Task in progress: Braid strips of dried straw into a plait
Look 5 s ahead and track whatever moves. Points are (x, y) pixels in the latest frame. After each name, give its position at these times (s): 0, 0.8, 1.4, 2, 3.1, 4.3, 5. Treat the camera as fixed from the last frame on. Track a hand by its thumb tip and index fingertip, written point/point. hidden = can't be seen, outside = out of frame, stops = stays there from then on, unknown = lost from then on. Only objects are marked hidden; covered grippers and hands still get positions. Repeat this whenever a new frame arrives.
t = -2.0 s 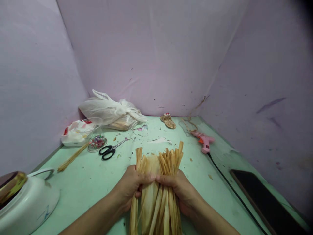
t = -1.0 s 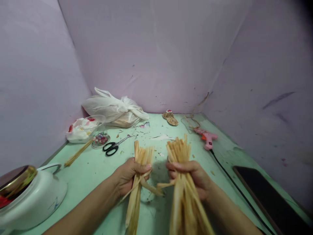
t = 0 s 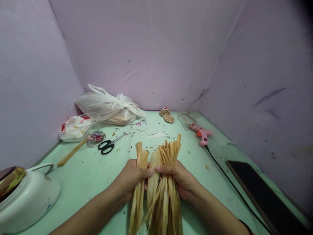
bundle of dried straw strips: (160, 184) (160, 187) (164, 185) (191, 175) (170, 184) (162, 184) (162, 186)
left hand: (160, 173)/(157, 169) (161, 177)/(161, 167) (153, 166)/(151, 166) unknown
right hand: (156, 170)/(152, 162) (155, 175)/(151, 163) (157, 168)/(156, 162) (177, 159)/(177, 157) (161, 164)/(162, 164) (155, 168)/(155, 161) (158, 170)/(154, 162)

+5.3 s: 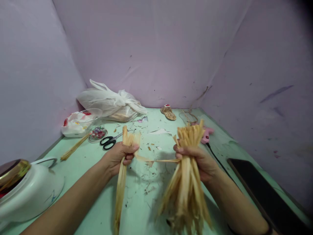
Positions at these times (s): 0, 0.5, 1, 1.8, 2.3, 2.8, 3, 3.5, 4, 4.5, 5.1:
bundle of dried straw strips: (187, 171) (169, 181) (166, 182) (181, 174) (177, 176) (171, 182) (168, 184) (164, 178) (165, 172) (164, 177) (163, 176)
left hand: (141, 148)/(134, 149) (159, 166)/(158, 164) (158, 167)/(151, 170) (148, 153)/(143, 156) (156, 158)/(150, 166) (150, 158)/(154, 157) (152, 156)/(155, 158) (160, 170)/(163, 167) (161, 166)/(153, 169) (160, 170)/(151, 167) (158, 160)/(149, 162)
right hand: (179, 152)/(178, 149) (160, 164)/(160, 159) (157, 169)/(149, 162) (174, 156)/(171, 152) (167, 159)/(164, 159) (161, 162)/(161, 163) (158, 164)/(158, 163) (157, 165)/(158, 164) (160, 162)/(157, 155) (156, 162)/(150, 160) (159, 162)/(154, 155)

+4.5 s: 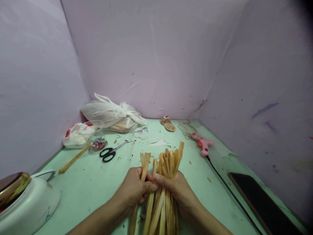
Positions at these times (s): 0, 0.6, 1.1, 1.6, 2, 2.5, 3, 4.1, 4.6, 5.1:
left hand: (159, 184)/(150, 181) (156, 174)/(148, 176) (155, 172)/(146, 174) (158, 181)/(153, 179) (157, 178)/(150, 176) (159, 183)/(153, 181) (162, 181)/(156, 184) (161, 190)/(153, 191) (159, 182)/(148, 186) (162, 183)/(148, 186)
right hand: (155, 176)/(149, 173) (158, 175)/(153, 169) (160, 177)/(156, 166) (157, 178)/(155, 168) (154, 185)/(150, 169) (153, 183)/(152, 168) (156, 182)/(154, 172) (156, 180)/(154, 171) (155, 182)/(152, 168) (160, 186)/(151, 172)

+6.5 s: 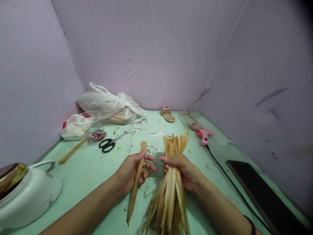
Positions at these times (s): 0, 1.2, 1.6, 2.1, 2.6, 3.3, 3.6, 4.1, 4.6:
bundle of dried straw strips: (172, 181) (164, 183) (165, 181) (162, 184) (163, 182) (180, 177) (185, 175) (165, 182) (165, 185)
left hand: (148, 151)/(154, 159) (156, 173)/(152, 166) (155, 165)/(147, 165) (157, 169)/(154, 166) (159, 168)/(156, 170) (144, 152)/(137, 156) (138, 148)/(134, 149) (159, 174)/(159, 165) (158, 169)/(151, 172)
right hand: (162, 159)/(163, 159) (158, 162)/(160, 163) (160, 164)/(160, 158) (154, 168)/(152, 158) (156, 170)/(153, 159) (171, 160)/(169, 158) (174, 155)/(174, 155) (157, 170)/(154, 161) (155, 171)/(151, 164)

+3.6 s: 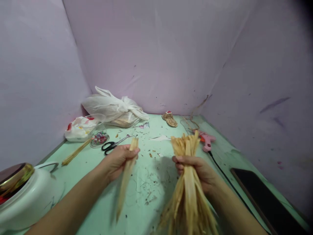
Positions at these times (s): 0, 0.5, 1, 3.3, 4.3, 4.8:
bundle of dried straw strips: (188, 181) (168, 188) (168, 191) hidden hidden (193, 171)
left hand: (141, 152)/(137, 153) (162, 180)/(161, 170) (161, 174)/(154, 177) outside/(68, 219) unknown
right hand: (177, 160)/(177, 160) (160, 175)/(157, 165) (159, 176)/(154, 169) unknown

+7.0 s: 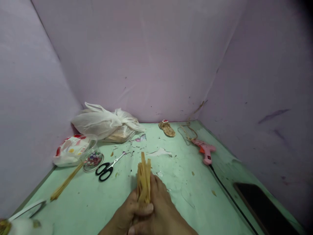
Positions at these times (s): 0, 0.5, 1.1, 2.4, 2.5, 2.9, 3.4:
bundle of dried straw strips: (144, 193) (142, 204) (143, 213) (116, 201) (117, 204) (120, 204) (111, 204)
left hand: (150, 207)/(154, 179) (148, 201)/(153, 186) (149, 198)/(153, 186) (124, 179)/(120, 163) (120, 178)/(114, 161) (120, 186)/(116, 170) unknown
right hand: outside/(147, 176) (155, 196)/(155, 194) (159, 189)/(161, 195) (147, 206)/(148, 189) (148, 204)/(149, 190) (147, 203)/(149, 187) (131, 203)/(129, 181)

